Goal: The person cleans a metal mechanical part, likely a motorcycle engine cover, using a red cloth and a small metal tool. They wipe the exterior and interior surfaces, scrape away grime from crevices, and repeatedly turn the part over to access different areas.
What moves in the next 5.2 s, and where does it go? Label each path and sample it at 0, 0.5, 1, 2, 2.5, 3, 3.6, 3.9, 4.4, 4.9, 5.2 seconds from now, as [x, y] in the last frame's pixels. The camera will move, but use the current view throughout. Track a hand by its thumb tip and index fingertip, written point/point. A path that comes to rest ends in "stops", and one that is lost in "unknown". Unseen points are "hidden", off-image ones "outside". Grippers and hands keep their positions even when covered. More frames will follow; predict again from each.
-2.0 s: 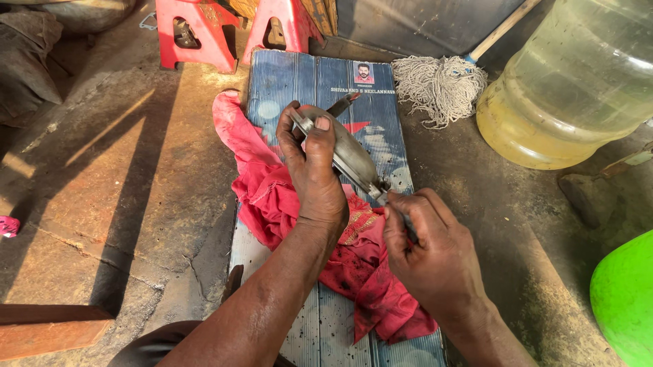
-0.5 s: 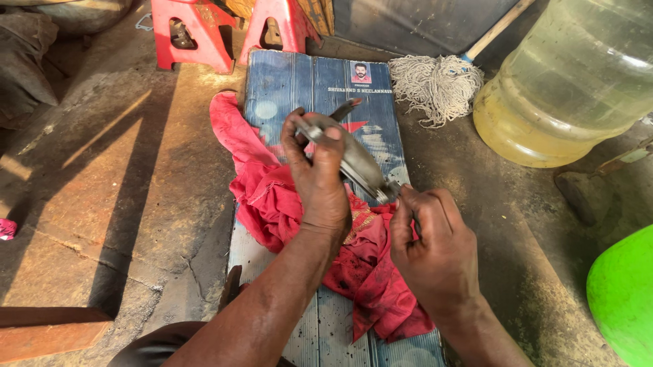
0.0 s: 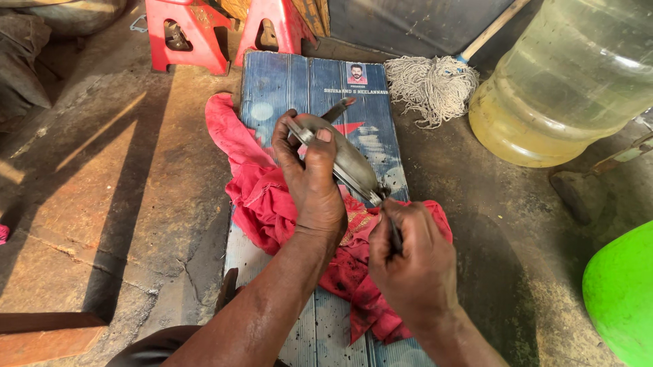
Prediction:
round metal engine cover: [345, 160] [357, 162] [356, 160] [359, 158] [353, 156] [355, 156] [359, 158] [362, 162] [318, 143] [353, 167] [338, 155]
small metal scraper blade: [392, 226] [412, 204] [402, 215] [404, 195] [395, 202] [422, 198] [408, 205] [404, 214] [386, 292] [396, 202] [439, 185]
left hand: [324, 135]/[293, 112] [344, 143]/[303, 114] [339, 141]/[301, 116] [339, 121]/[331, 94] [336, 123]/[316, 91] [331, 121]/[321, 85] [343, 129]/[336, 85] [356, 126]/[347, 90] [277, 100]/[321, 102] [319, 119]/[367, 132] [274, 121]/[345, 111]
right hand: [387, 211]/[396, 207] [397, 204]/[409, 196] [393, 208]/[403, 198] [415, 194]/[405, 188] [406, 203]/[398, 193] [418, 194]/[416, 185] [401, 209]/[396, 204] [391, 213]/[391, 206] [390, 299]/[370, 282] [393, 207]/[390, 197] [426, 184]/[434, 172]

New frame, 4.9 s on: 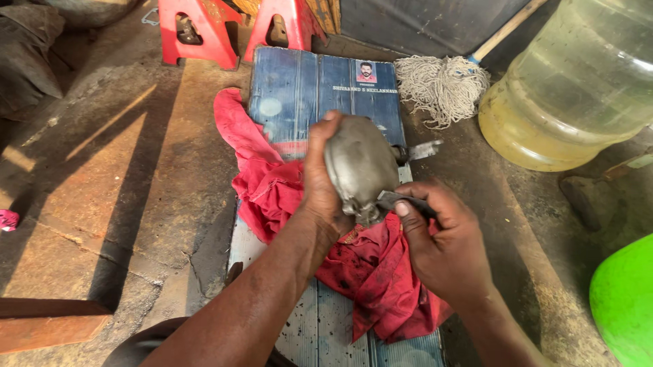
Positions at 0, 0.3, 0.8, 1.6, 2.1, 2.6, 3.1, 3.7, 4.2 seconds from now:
round metal engine cover: [361, 165] [346, 153] [356, 162] [360, 161] [342, 148] [356, 163] [370, 178] [366, 174] [362, 179]
small metal scraper blade: [403, 202] [447, 185] [422, 186] [426, 190] [443, 188] [458, 187] [443, 177] [451, 188] [440, 182]
left hand: [329, 116]/[376, 131] [284, 116]/[355, 109] [294, 124]/[361, 119] [299, 124]/[364, 124] [279, 111]/[344, 93] [306, 118]/[372, 100] [320, 124]/[387, 116] [312, 122]/[384, 115] [311, 123]/[383, 119]
right hand: [400, 206]/[398, 196] [434, 184]/[443, 173] [424, 190]/[434, 181] [421, 192]/[431, 191] [394, 266]/[400, 244] [451, 196]/[454, 180] [441, 184]/[443, 176] [450, 188]/[451, 182] [439, 188]/[439, 174]

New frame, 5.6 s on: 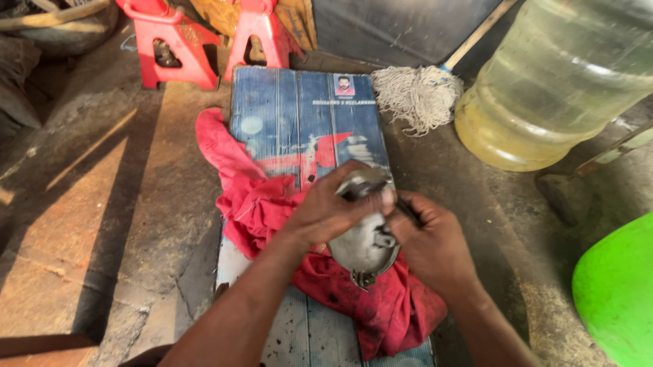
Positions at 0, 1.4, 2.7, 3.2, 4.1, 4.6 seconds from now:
round metal engine cover: [363, 234] [327, 254] [335, 252] [331, 253] [363, 276] [378, 277]
small metal scraper blade: [406, 211] [377, 221] [377, 212] [382, 210] [382, 205] [388, 215]
left hand: [381, 199]/[378, 179] [356, 191]/[405, 158] [356, 197]/[407, 144] [351, 186]/[404, 133] [325, 144]/[400, 159] [339, 135]/[392, 176]
right hand: [390, 206]/[383, 199] [386, 225]/[377, 206] [386, 220]/[394, 206] [403, 199]/[391, 189] [395, 208]/[391, 194] [403, 218]/[387, 201]

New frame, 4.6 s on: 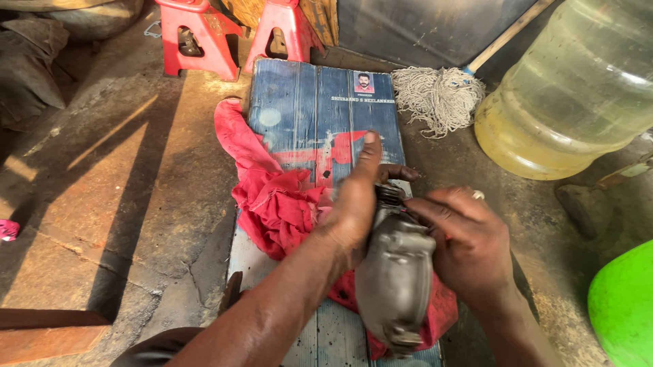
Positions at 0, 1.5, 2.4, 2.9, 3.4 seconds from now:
round metal engine cover: [395, 275] [383, 281] [376, 272] [376, 275] [388, 286]
small metal scraper blade: [410, 213] [386, 212] hidden hidden hidden
left hand: [365, 129]/[415, 174] [404, 244]/[405, 199] [395, 233]/[400, 197] [405, 238]/[407, 199] [402, 227]/[410, 194]
right hand: [424, 217]/[410, 199] [415, 224]/[407, 212] [434, 213]/[433, 204] [418, 218]/[415, 212] [429, 212]/[432, 206]

